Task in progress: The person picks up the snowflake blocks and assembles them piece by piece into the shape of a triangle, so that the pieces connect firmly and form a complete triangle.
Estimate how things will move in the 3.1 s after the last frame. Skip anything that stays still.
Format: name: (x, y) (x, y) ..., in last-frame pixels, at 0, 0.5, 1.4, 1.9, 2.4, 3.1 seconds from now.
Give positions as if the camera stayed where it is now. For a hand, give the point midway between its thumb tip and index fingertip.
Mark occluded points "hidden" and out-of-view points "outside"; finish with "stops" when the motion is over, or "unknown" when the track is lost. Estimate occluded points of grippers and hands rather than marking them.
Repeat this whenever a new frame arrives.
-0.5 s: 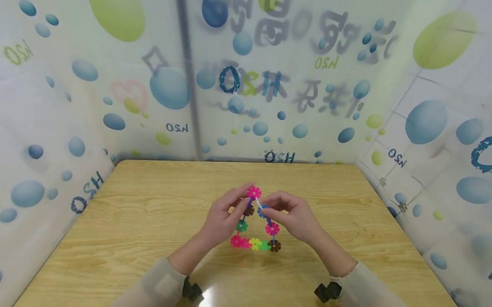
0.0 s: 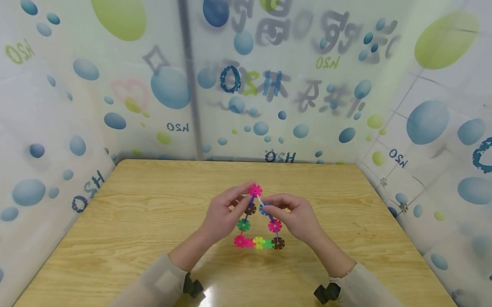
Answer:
colorful snowflake block triangle: (258, 223) (258, 227) (267, 216) (260, 207) stops
left hand: (249, 191) (249, 192) (252, 211) (246, 204) (245, 203) (243, 207)
right hand: (258, 205) (258, 207) (270, 196) (272, 203) stops

